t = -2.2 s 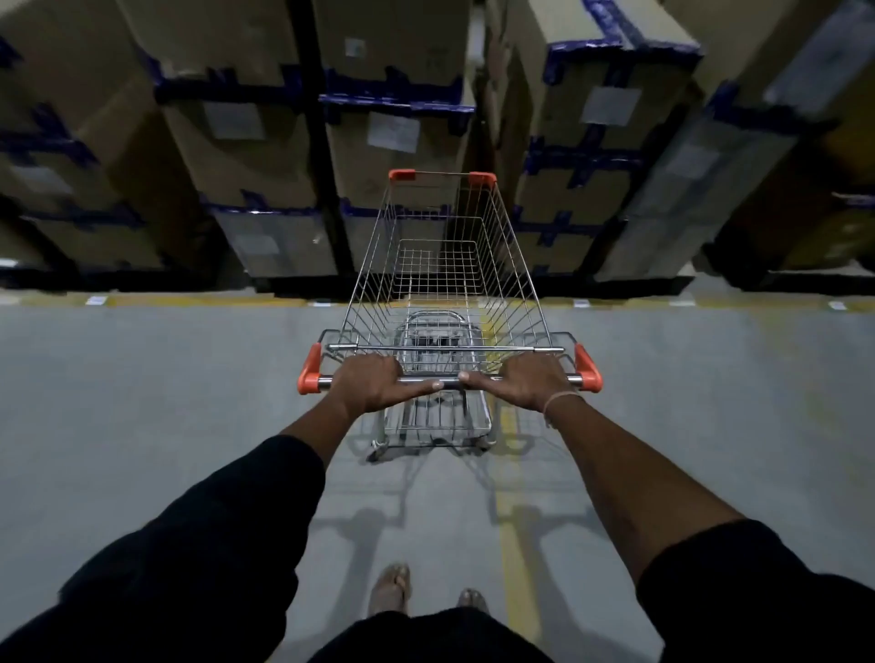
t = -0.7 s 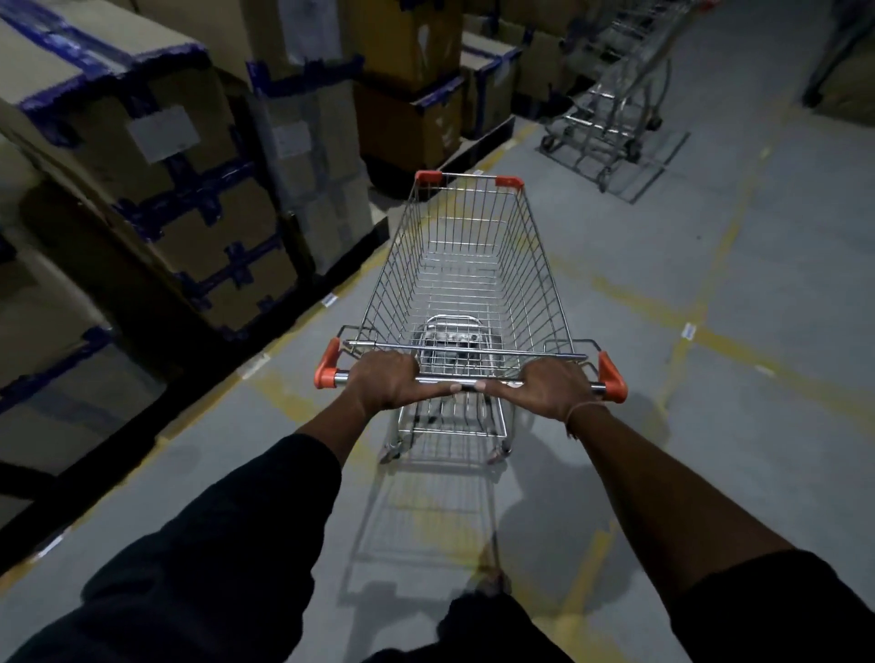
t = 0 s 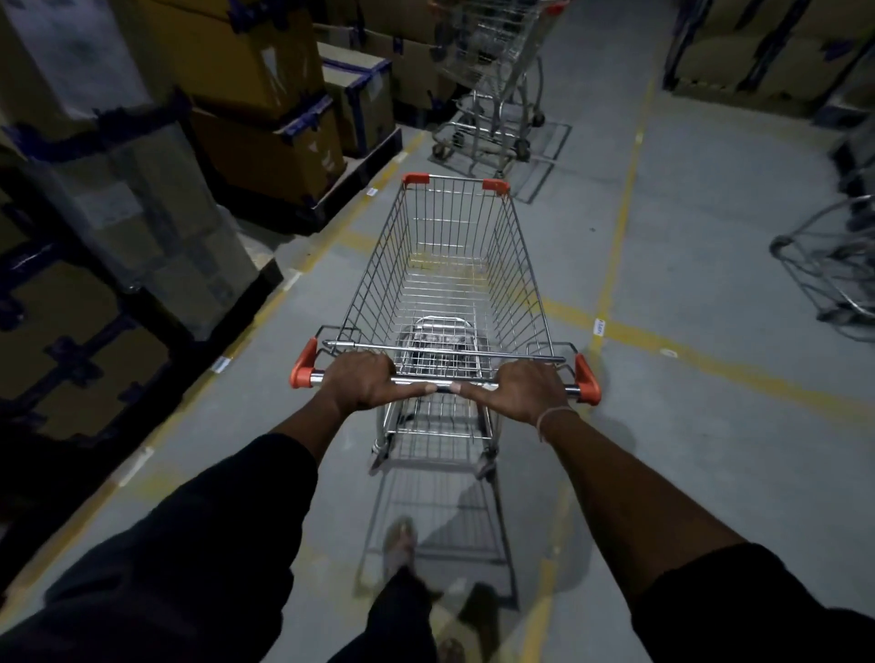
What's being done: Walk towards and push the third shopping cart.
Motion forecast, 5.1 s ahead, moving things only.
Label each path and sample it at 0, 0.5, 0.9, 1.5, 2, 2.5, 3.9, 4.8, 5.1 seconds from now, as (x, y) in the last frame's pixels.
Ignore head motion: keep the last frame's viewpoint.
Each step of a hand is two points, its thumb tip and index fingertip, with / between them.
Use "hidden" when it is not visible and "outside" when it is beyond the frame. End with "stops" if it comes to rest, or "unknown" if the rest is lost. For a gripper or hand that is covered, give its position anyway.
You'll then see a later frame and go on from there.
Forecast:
wire shopping cart with red corners: (444, 303) (488, 194) (517, 136) (567, 76) (572, 44) (563, 14) outside outside outside
left hand: (430, 390)/(373, 393) (475, 273)/(430, 277) (506, 214)/(464, 219) (552, 142)/(515, 153) (563, 111)/(531, 122) (559, 77)/(531, 89) (539, 25)/(522, 44) (544, 20)/(531, 39) (548, 19)/(535, 38)
right hand: (454, 390)/(511, 404) (497, 274)/(542, 292) (525, 204)/(563, 227) (567, 133)/(593, 155) (575, 103)/(599, 117) (570, 67)/(588, 80) (541, 15)/(547, 24) (548, 9)/(551, 19) (553, 6)/(555, 16)

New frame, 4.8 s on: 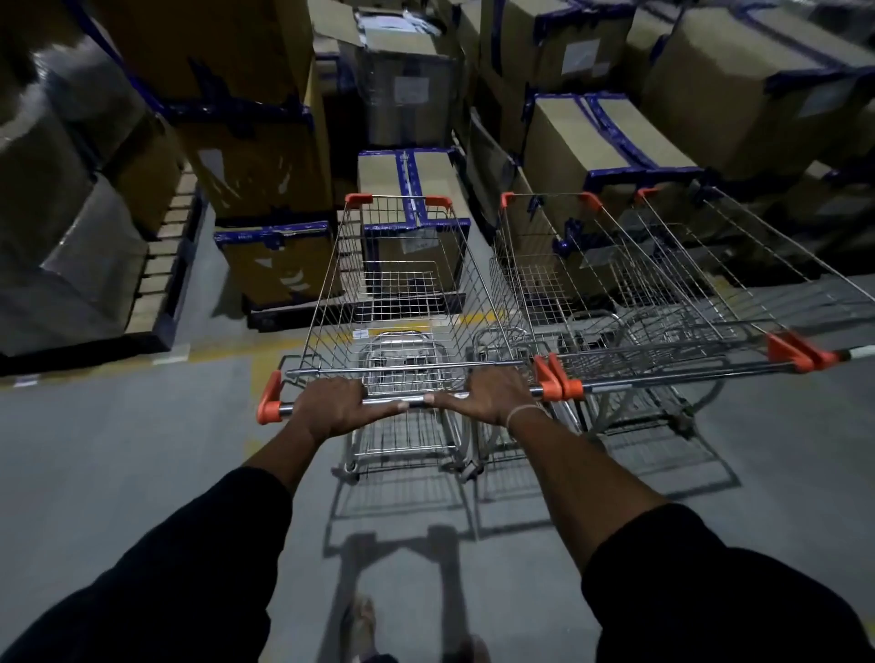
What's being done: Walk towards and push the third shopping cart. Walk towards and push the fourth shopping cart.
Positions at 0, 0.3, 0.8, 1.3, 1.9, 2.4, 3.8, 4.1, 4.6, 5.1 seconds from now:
wire shopping cart with red corners: (405, 317) (417, 325) (419, 338) (433, 364) (426, 431) (426, 431) hidden hidden hidden hidden
left hand: (402, 410)/(348, 417) (417, 415)/(359, 422) (431, 419)/(371, 431) (397, 443)/(371, 406) outside outside unknown
right hand: (427, 398)/(478, 406) (441, 402)/(492, 408) (456, 403)/(501, 412) (440, 418)/(461, 390) (230, 655)/(238, 515) outside unknown

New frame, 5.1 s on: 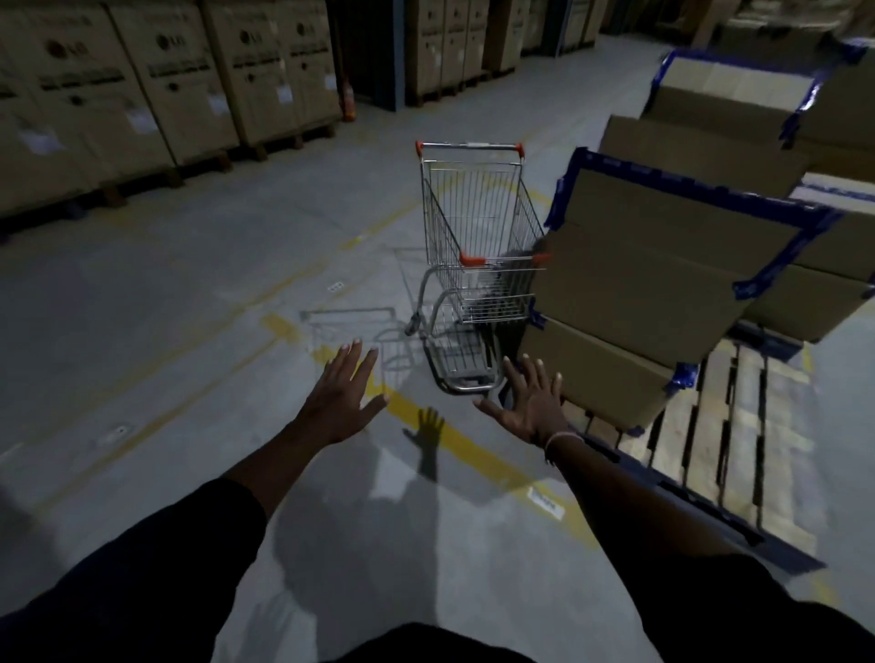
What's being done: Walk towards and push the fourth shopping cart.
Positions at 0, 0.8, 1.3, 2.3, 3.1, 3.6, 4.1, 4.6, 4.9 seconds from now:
wire shopping cart with white handle label: (479, 260) (479, 260) (479, 260) (499, 273) (494, 283) (478, 274) (469, 273) (438, 285) (407, 291)
left hand: (387, 395)/(372, 352) (343, 222)/(346, 207) (360, 172)/(364, 160) (431, 125)/(444, 116) (475, 143)/(490, 137) (472, 153)/(475, 154) (467, 157)/(469, 154) (451, 165)/(455, 167) (410, 172)/(425, 177)
right hand: (478, 396)/(506, 356) (392, 220)/(424, 215) (393, 170)/(423, 171) (429, 132)/(453, 140) (465, 146)/(463, 155) (455, 142)/(447, 153) (450, 140)/(436, 155) (433, 149)/(420, 160) (404, 158)/(384, 163)

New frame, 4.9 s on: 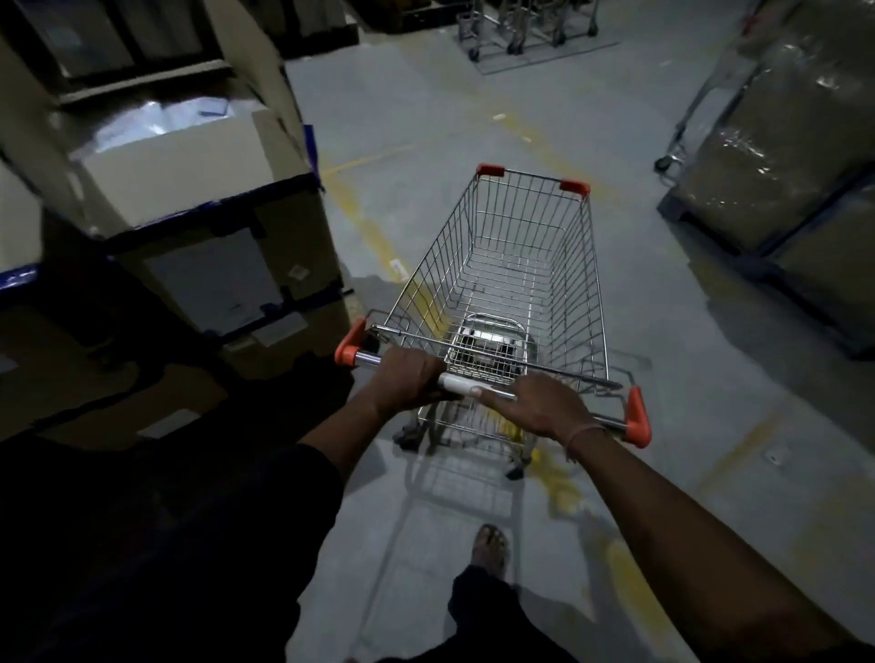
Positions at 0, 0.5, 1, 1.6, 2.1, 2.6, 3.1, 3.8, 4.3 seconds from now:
wire shopping cart with white handle label: (499, 301) (572, 239) (564, 178) (538, 96) (543, 50) (549, 13) outside outside outside
left hand: (458, 394)/(427, 379) (545, 318)/(496, 312) (550, 244)/(504, 246) (528, 142)/(491, 145) (534, 87)/(501, 92) (551, 35)/(521, 50) (534, 5)/(508, 16) outside outside
right hand: (475, 393)/(525, 414) (581, 314)/(621, 336) (578, 228)/(615, 252) (552, 122)/(581, 150) (552, 70)/(578, 90) (562, 36)/(587, 49) (544, 5)/(565, 15) outside outside

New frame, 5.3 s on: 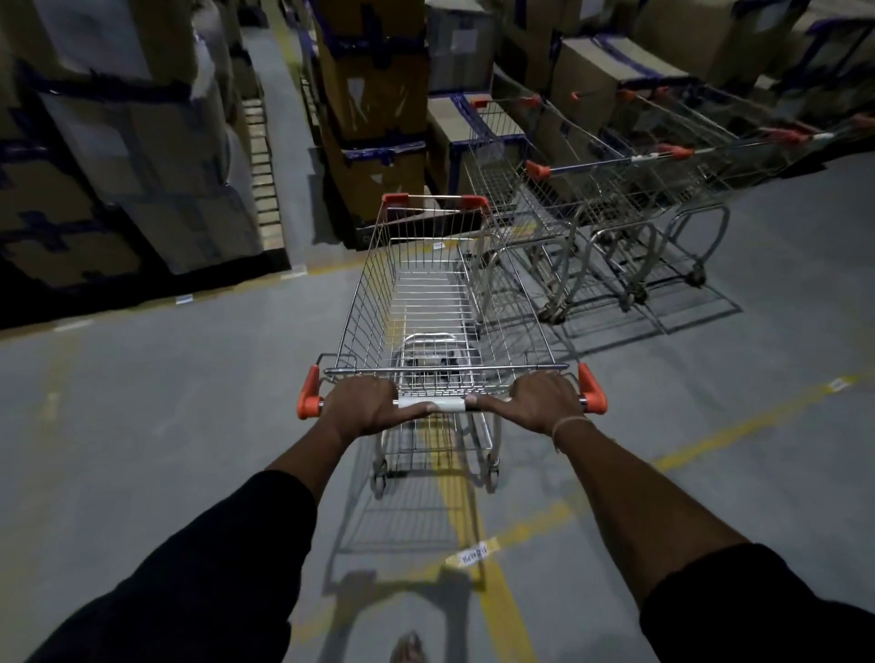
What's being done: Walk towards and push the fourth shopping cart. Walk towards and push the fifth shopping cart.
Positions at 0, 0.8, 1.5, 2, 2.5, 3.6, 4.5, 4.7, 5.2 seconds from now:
wire shopping cart with white handle label: (437, 319) (447, 185) (419, 140) (415, 131) (409, 139) (383, 229) stops
left hand: (432, 411)/(376, 417) (450, 242)/(409, 263) (430, 191)/(395, 213) (421, 185)/(389, 200) (427, 186)/(393, 209) (617, 267)/(590, 261) outside outside outside
right hand: (473, 401)/(528, 410) (474, 238)/(512, 246) (455, 174)/(483, 193) (446, 165)/(475, 181) (447, 169)/(481, 194) (696, 279)/(720, 275) outside outside outside

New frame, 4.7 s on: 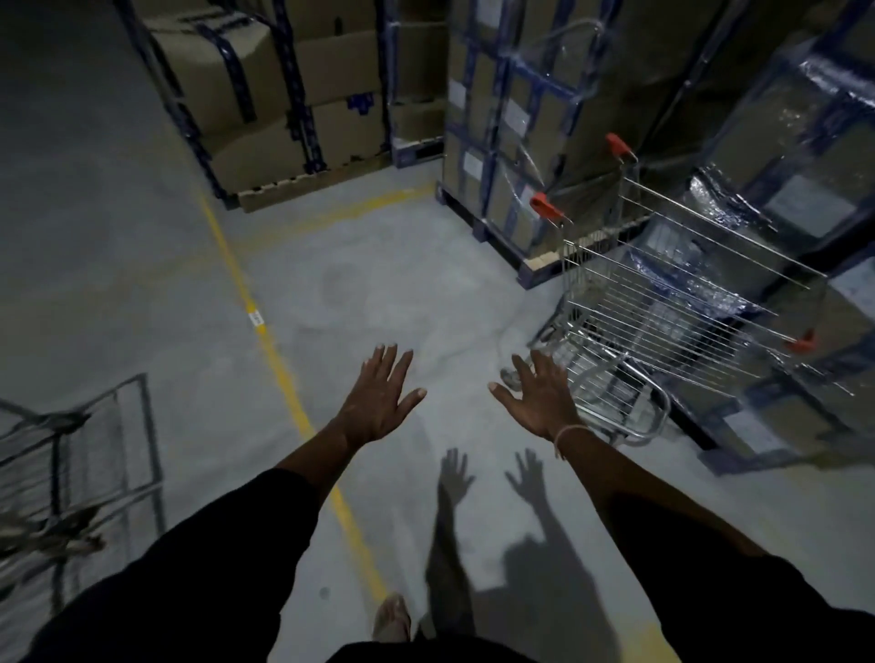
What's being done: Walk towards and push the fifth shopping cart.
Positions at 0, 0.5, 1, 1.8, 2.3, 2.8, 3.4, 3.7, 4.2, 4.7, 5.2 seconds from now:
wire shopping cart missing one red corner: (656, 301) (656, 301) (656, 301) (669, 292) (656, 291) (650, 305) (626, 292) (598, 309) (532, 359) (494, 440) (478, 550)
left hand: (425, 386)/(406, 356) (456, 298)/(446, 279) (505, 205)/(499, 192) (527, 168)/(541, 153) (571, 154)/(587, 151) (579, 170)/(585, 175) (552, 139)/(565, 158) (534, 148)/(552, 169) (511, 182)/(535, 196) (503, 232)/(534, 247) (494, 304)/(532, 318)
right hand: (492, 382)/(518, 355) (509, 300)/(535, 285) (536, 208)/(561, 198) (557, 163)/(565, 181) (570, 160)/(554, 180) (570, 155)/(553, 183) (548, 138)/(529, 171) (531, 143)/(506, 170) (501, 177)/(467, 193) (487, 218)/(446, 246) (477, 298)/(426, 318)

